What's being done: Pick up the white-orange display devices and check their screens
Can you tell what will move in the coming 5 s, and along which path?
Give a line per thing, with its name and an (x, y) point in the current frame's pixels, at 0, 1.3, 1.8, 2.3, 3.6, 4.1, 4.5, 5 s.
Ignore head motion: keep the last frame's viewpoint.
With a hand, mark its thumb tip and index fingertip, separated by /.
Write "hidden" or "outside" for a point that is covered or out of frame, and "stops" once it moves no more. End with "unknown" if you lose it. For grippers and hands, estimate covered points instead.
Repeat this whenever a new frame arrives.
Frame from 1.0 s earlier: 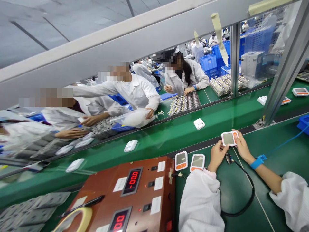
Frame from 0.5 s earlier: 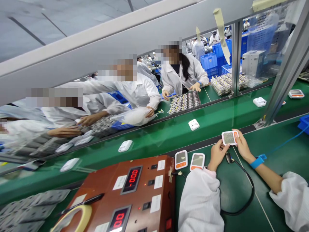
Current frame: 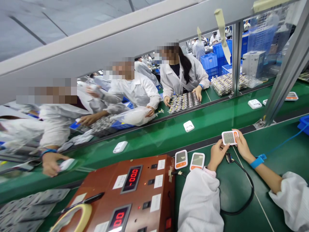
white-orange display device: (230, 137) (257, 137) (291, 133) outside hidden hidden hidden hidden
white-orange display device: (288, 100) (288, 100) (288, 100) (288, 100) (226, 132) stops
left hand: (229, 145)/(228, 141) (223, 141)/(227, 140) stops
right hand: (235, 135)/(232, 131) (261, 134)/(257, 133) unknown

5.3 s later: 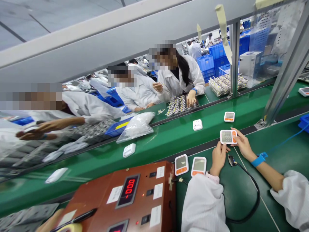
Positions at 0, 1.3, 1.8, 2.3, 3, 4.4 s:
white-orange display device: (229, 117) (229, 117) (229, 117) (198, 127) (228, 147) (226, 138)

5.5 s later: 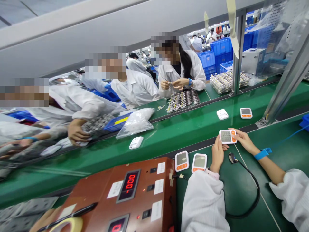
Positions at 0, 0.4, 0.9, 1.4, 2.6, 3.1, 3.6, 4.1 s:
white-orange display device: (228, 136) (239, 135) (281, 132) outside hidden hidden hidden hidden
white-orange display device: (246, 113) (246, 113) (246, 113) (246, 113) (235, 129) (249, 134) (240, 137) (234, 140)
left hand: (220, 137)/(221, 133) (221, 138)/(224, 135) (221, 138)/(226, 137) (221, 138)/(227, 139) (222, 138)/(224, 136) (223, 137)/(225, 141) stops
right hand: (232, 135)/(228, 129) (244, 132)/(240, 128) unknown

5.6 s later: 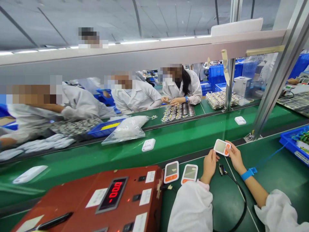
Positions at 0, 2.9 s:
right hand: (226, 147)/(225, 141) (278, 148)/(275, 139)

